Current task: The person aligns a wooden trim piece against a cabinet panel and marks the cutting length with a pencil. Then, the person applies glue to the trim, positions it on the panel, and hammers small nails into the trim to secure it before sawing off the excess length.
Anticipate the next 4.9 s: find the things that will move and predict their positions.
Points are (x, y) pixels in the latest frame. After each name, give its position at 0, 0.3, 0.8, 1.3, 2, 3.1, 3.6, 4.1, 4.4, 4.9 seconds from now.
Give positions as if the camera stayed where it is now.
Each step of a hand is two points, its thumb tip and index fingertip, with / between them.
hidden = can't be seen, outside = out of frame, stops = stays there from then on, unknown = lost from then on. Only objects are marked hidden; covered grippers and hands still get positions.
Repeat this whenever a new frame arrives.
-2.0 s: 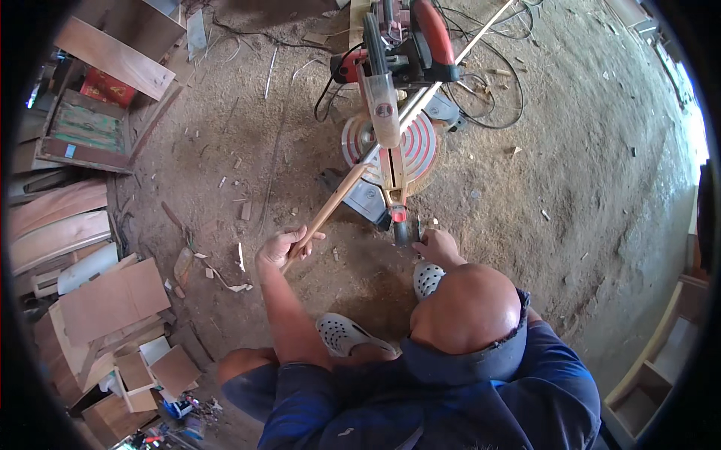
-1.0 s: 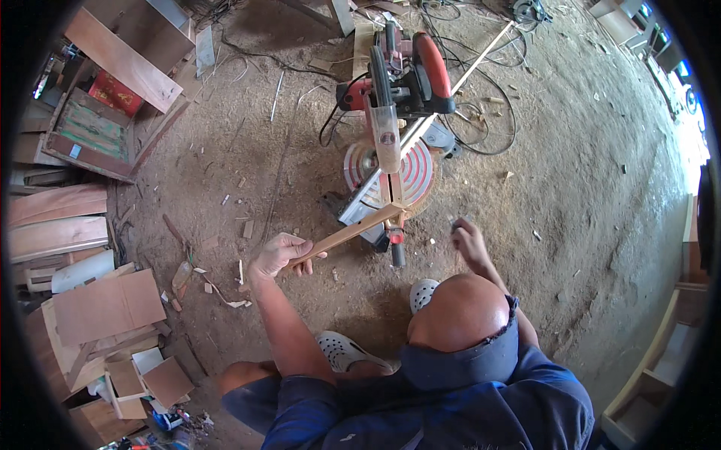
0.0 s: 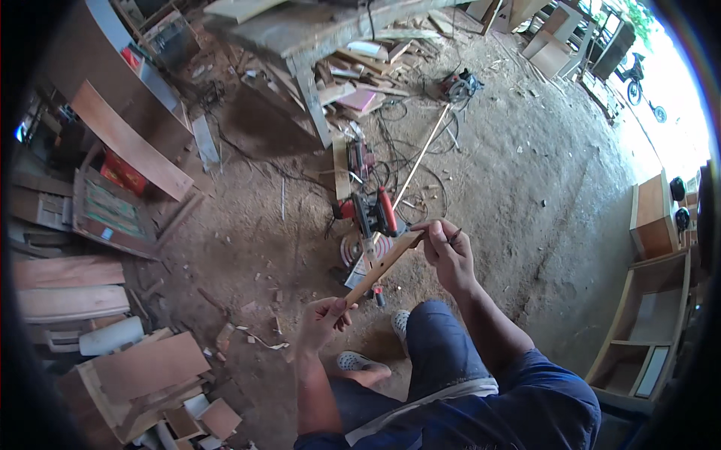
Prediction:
mitered wooden trim strip: (366, 282) (432, 294) (604, 162) (596, 97) (573, 24) outside outside outside outside outside
dark pencil: (455, 235) (575, 204) (644, 167) hidden hidden hidden outside outside outside outside
left hand: (342, 301)/(355, 309) (399, 311)/(396, 309) (595, 173)/(575, 164) (598, 95)/(592, 101) (579, 21)/(580, 27) outside outside outside stops
right hand: (432, 223)/(414, 230) (550, 190)/(529, 195) (635, 150)/(627, 150) (621, 92)/(615, 94) (591, 57)/(589, 57) (548, 10)/(548, 9) outside outside outside outside

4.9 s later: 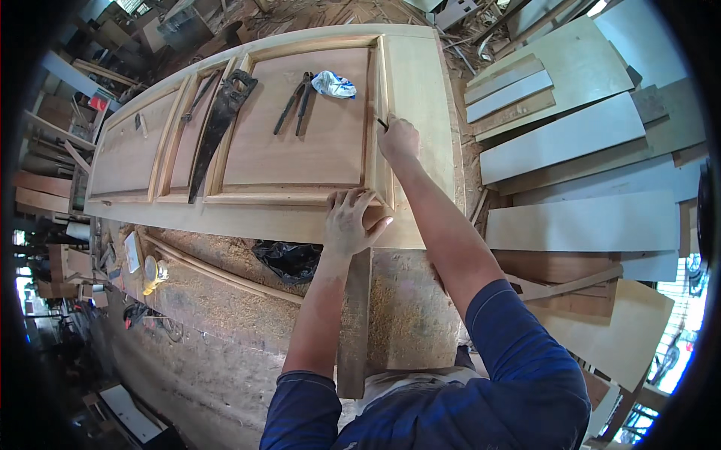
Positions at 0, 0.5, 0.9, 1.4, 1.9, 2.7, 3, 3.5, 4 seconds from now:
dark pencil: (382, 124) (375, 123) (379, 122) (378, 122) (389, 124) (388, 109) (387, 111) (382, 113) (375, 113)
right hand: (381, 124)/(390, 125) (376, 126)/(386, 122) (380, 125)/(388, 121) (377, 125)/(386, 125) (385, 123)/(396, 119) (383, 113)/(395, 104) (384, 114)/(394, 107) (382, 116)/(392, 106) (376, 116)/(388, 110)

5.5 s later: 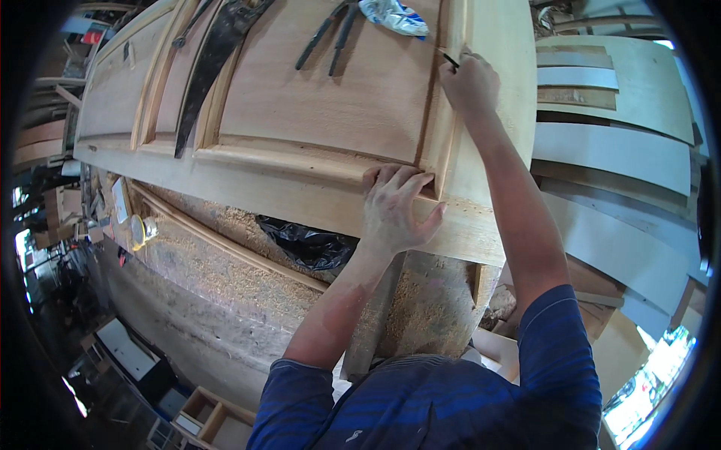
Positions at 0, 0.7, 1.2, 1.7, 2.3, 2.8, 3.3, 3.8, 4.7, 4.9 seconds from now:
dark pencil: (449, 60) (456, 60) (484, 111) (425, 326) (346, 341) (292, 309) (284, 281) (273, 289) stops
dark hand saw: (210, 62) (210, 62) (210, 62) (210, 62) (210, 62) (210, 62) (231, 49) (232, 91) (338, 52) (337, 69)
left hand: (438, 204)/(428, 175) (445, 194)/(446, 156) (444, 189)/(445, 152) (448, 188)/(435, 143) (272, 300)/(270, 287) (196, 222)/(197, 213) (221, 107)/(221, 102) (228, 183)/(232, 172) (217, 80)/(223, 62) (219, 84)/(223, 64)
right hand: (446, 64)/(462, 58) (453, 62)/(468, 50) (464, 105)/(487, 94) (415, 314)/(428, 300) (344, 331)/(354, 317) (302, 306)/(307, 295) (297, 285)/(302, 277) (236, 140)/(231, 146) (328, 108)/(342, 97) (228, 141)/(228, 132)

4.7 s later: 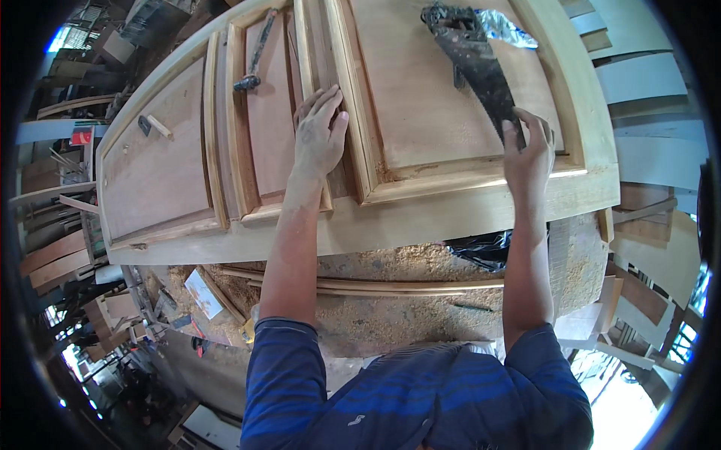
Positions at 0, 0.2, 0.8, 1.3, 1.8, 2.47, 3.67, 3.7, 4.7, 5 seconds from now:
dark hand saw: (482, 70) (486, 85) stops
left hand: (343, 114)/(338, 93) (350, 117)/(340, 95) (355, 124)/(340, 96) (367, 133)/(343, 97) (368, 133)/(342, 98) (365, 135)/(341, 102) stops
right hand: (512, 122)/(520, 111) (406, 174)/(406, 164) (386, 212)/(383, 194) (384, 214)/(382, 195) (381, 212)/(380, 193) (361, 198)/(376, 182) (380, 193)/(376, 170) (383, 192)/(377, 170) (383, 193)/(378, 178) (370, 191)/(376, 168)

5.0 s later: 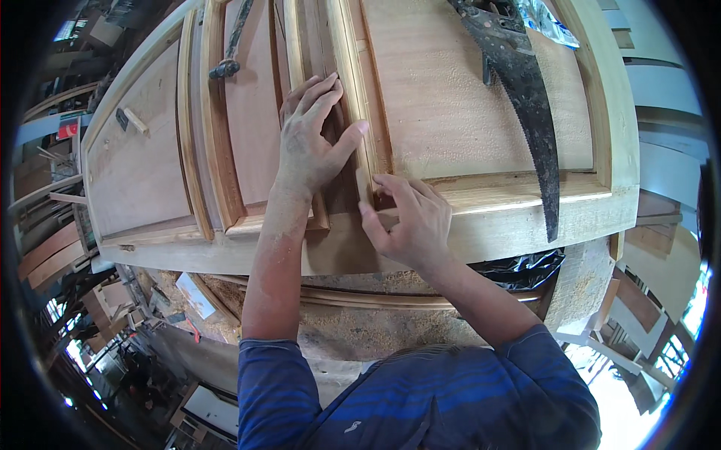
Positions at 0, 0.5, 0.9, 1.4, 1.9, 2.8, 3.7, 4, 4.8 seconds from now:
left hand: (362, 129)/(338, 88) (364, 136)/(339, 86) (364, 130)/(341, 88) (360, 93)/(345, 88) (366, 96)/(350, 89) (366, 112)/(345, 83) (366, 113)/(346, 87) (361, 109)/(339, 82) (368, 111)/(349, 82)
right hand: (373, 206)/(380, 179) (362, 203)/(375, 175) (361, 201)/(378, 175) (364, 199)/(377, 174) (336, 44)/(358, 42) (335, 41)/(348, 40) (334, 42)/(355, 43) (387, 147)/(385, 131) (398, 211)/(392, 201)

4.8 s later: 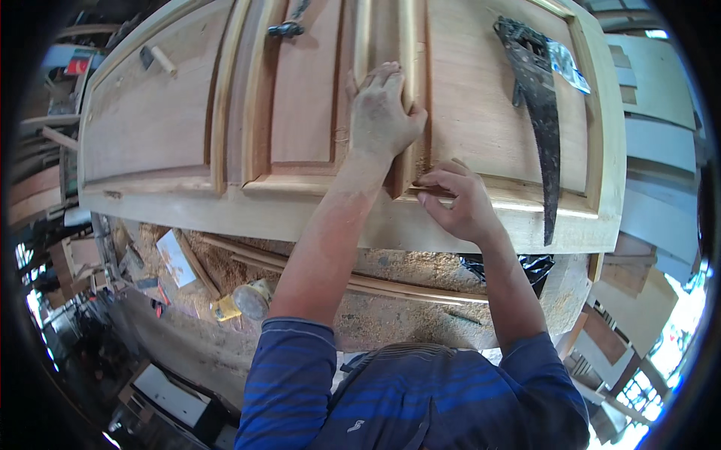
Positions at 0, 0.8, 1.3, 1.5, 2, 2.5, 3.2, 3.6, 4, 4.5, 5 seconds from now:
dark hand saw: (540, 107) (544, 101) (517, 109) stops
mitered wooden trim strip: (410, 81) (400, 69) (333, 83) (361, 100) (398, 161) (448, 225) (511, 274) (507, 282) (511, 275) (519, 266) (541, 266)
white and blue glue pouch: (568, 67) (568, 67) (568, 67) (563, 61) (554, 132) (591, 223) (655, 390) hidden (649, 400) (620, 411) (559, 438)
metal pincers: (518, 92) (518, 92) (538, 69) stops
left hand: (412, 103)/(402, 75) (394, 97)/(385, 73) (330, 131)/(328, 102) (343, 193)/(346, 155) (371, 253)/(378, 215) (383, 309)/(400, 293) (394, 354)/(411, 332) (390, 358)/(408, 340) (392, 355)/(411, 336) (398, 352)/(417, 330) (412, 361)/(433, 330)
right hand: (425, 194)/(421, 184) (553, 143)/(559, 138) (525, 124)/(523, 119) (567, 82)/(574, 70) (556, 130)/(564, 99) (570, 210)/(576, 185) (657, 346)/(681, 332) (662, 357)/(678, 325) (655, 364)/(676, 333) (622, 371)/(644, 346) (554, 398)/(577, 378)

